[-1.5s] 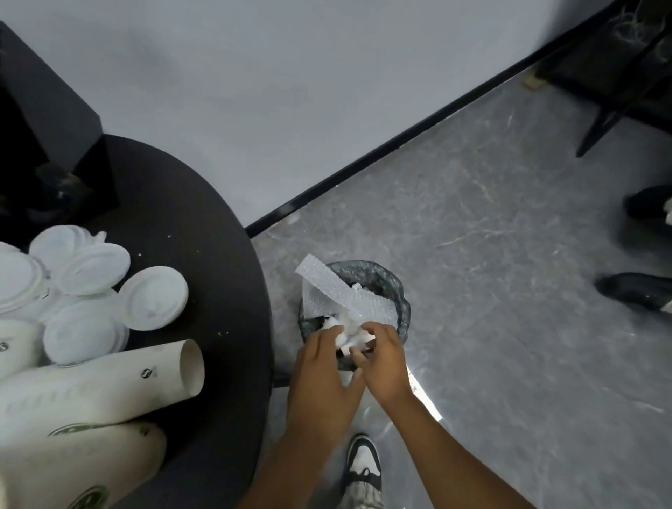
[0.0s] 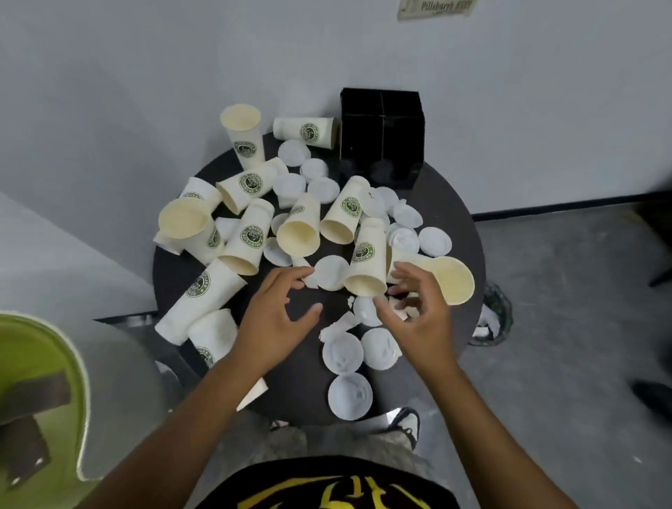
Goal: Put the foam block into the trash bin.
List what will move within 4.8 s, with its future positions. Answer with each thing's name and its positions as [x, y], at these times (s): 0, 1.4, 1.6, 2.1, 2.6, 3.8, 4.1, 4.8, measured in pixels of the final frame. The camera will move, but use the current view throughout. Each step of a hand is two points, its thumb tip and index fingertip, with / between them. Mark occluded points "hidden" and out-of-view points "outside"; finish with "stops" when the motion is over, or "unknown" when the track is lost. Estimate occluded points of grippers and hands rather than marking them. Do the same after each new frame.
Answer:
crumpled white tissue strip: [339, 327] [349, 320] [349, 323] [342, 314] [371, 304] [403, 356] [401, 360] [413, 346]
crumpled white tissue piece: [398, 309] [398, 309] [395, 310] [392, 310] [392, 328] hidden hidden hidden
small white paper scrap: hidden hidden hidden hidden hidden [356, 302] [353, 303] [366, 319]
left hand: [317, 309]/[313, 272] [350, 325]/[353, 309] [349, 323]/[349, 321] [344, 306]/[344, 306] [368, 295]/[371, 291] [351, 317]/[351, 301] [354, 312]/[355, 302] [365, 322]/[366, 320]
right hand: [374, 301]/[395, 268] [385, 332]/[400, 314] [390, 327]/[404, 313] [391, 325]/[390, 322] [375, 321]/[379, 319] [400, 361]/[400, 332] [400, 360]/[398, 348] [423, 356]/[423, 348]

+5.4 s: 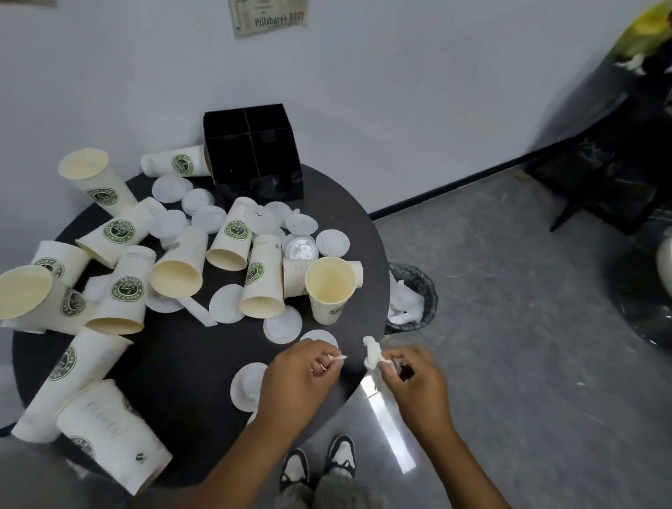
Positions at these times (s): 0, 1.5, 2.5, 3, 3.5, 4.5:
crumpled white tissue strip: [373, 354] [417, 294] hidden hidden hidden hidden
small white paper scrap: [336, 358] [408, 285] hidden hidden hidden hidden
left hand: [339, 364]/[338, 358] [409, 281]/[406, 282] [411, 301]/[402, 286] [464, 243]/[452, 222] [274, 325]/[231, 300] [81, 367]/[36, 342]
right hand: [382, 365]/[381, 362] [414, 293]/[415, 289] [414, 298]/[413, 280] [458, 252]/[459, 229] [340, 279]/[339, 223] [180, 321]/[192, 289]

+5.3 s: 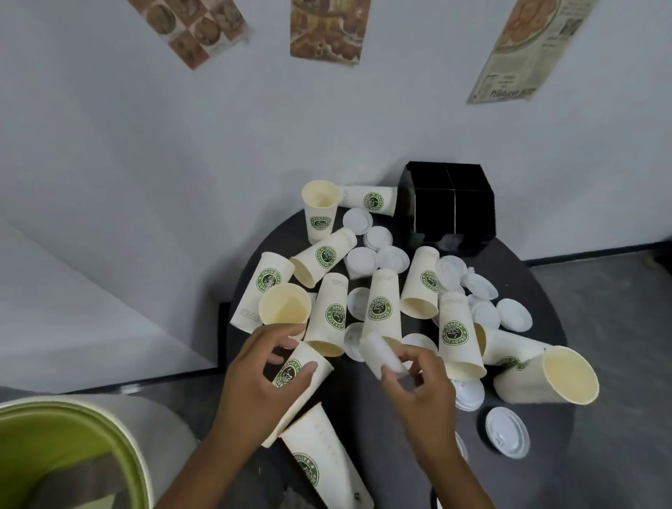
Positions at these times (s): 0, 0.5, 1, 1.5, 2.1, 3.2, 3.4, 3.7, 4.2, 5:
long white foam block: [382, 356] [364, 343] [296, 272] [255, 249] [261, 269] [257, 267] [256, 258] [256, 265] [262, 270] [432, 282]
square white foam block: [301, 304] [301, 304] [301, 304] [301, 304] [301, 304] [302, 301] [306, 294] [315, 292] [322, 289] [491, 341]
left hand: [313, 369]/[306, 332] [333, 357]/[326, 305] [281, 285]/[277, 259] [248, 260]/[243, 239] [255, 276]/[251, 259] [251, 273]/[246, 257] [250, 265]/[244, 249] [251, 272]/[246, 256] [258, 277]/[256, 262] [409, 296]/[418, 270]
right hand: [385, 372]/[392, 357] [378, 363]/[385, 347] [307, 285]/[311, 259] [316, 289]/[316, 264] [289, 303]/[292, 279] [293, 309]/[296, 283] [296, 303]/[302, 275] [306, 300]/[312, 270] [313, 298]/[321, 269] [489, 377]/[516, 329]

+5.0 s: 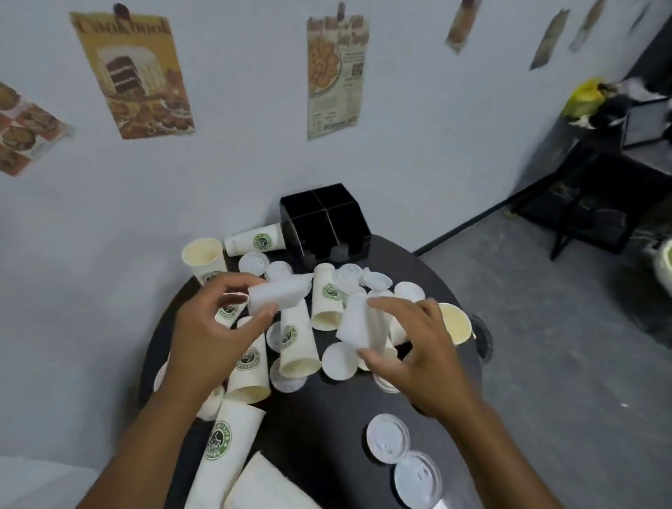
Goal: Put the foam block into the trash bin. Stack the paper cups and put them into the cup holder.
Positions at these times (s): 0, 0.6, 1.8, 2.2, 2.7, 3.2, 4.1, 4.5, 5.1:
long white foam block: [279, 293] [563, 341] [488, 316] [459, 328] [508, 319] [609, 302] hidden hidden hidden
square white foam block: [362, 322] [628, 380] [512, 310] [470, 326] [471, 333] [471, 333] hidden hidden hidden
left hand: [274, 312]/[264, 288] [561, 356]/[569, 335] [496, 321]/[493, 316] [468, 330]/[460, 323] [510, 272]/[496, 264] [527, 257]/[514, 247] [365, 384]/[328, 385] [301, 434]/[260, 431] [285, 450]/[250, 425]
right hand: [362, 352]/[367, 305] [632, 418]/[656, 368] [524, 315]/[516, 297] [480, 331]/[469, 311] [516, 269]/[506, 245] [524, 256]/[508, 221] [402, 290]/[378, 244] [352, 342]/[336, 290] [371, 397]/[368, 338]

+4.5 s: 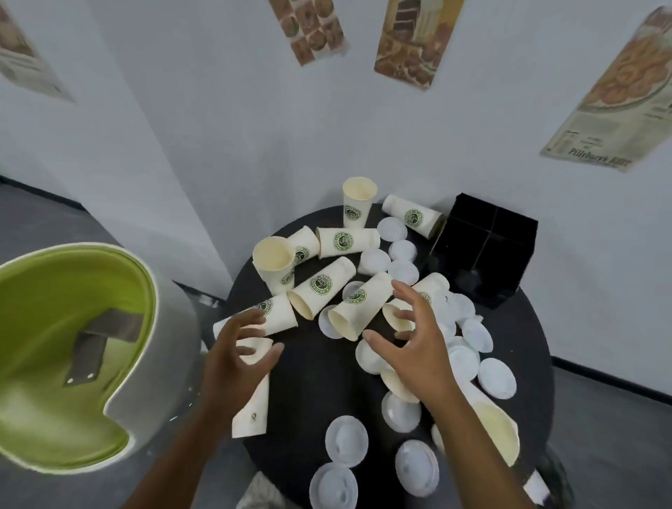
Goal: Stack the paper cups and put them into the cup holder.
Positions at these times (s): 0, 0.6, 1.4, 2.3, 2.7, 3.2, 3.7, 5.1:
tiny white scrap: [478, 320] [478, 320] [478, 320] [478, 320] [478, 320] [478, 320] [481, 321] [560, 485]
left hand: [281, 347]/[263, 316] [268, 345]/[264, 309] [346, 397]/[351, 346] [457, 340]/[458, 302] [463, 319]/[466, 288] [475, 318]/[479, 292] [479, 319]/[479, 295] [604, 430]/[624, 416]
right hand: [365, 334]/[394, 286] [341, 385]/[383, 346] [482, 476]/[557, 444] [517, 355]/[536, 333] [492, 323]/[494, 309] [477, 323]/[482, 314] [482, 325]/[486, 324] [555, 490]/[562, 497]

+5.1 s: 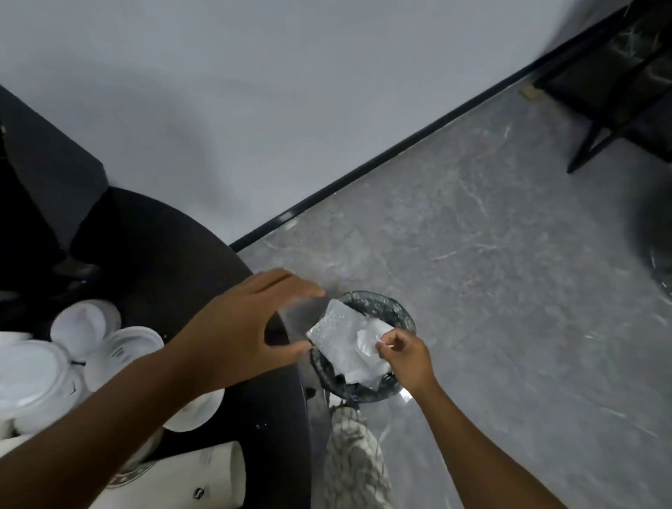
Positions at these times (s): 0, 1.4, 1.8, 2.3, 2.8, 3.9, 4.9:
white cup lid with black mark: [29, 376] [29, 376] [14, 371] [79, 342] [192, 319] [195, 328] [195, 328]
left hand: [311, 346]/[324, 293] outside outside outside outside outside outside
right hand: [379, 350]/[386, 353] [18, 444]/outside outside [54, 393]/[40, 318] [173, 358]/[170, 290] outside outside

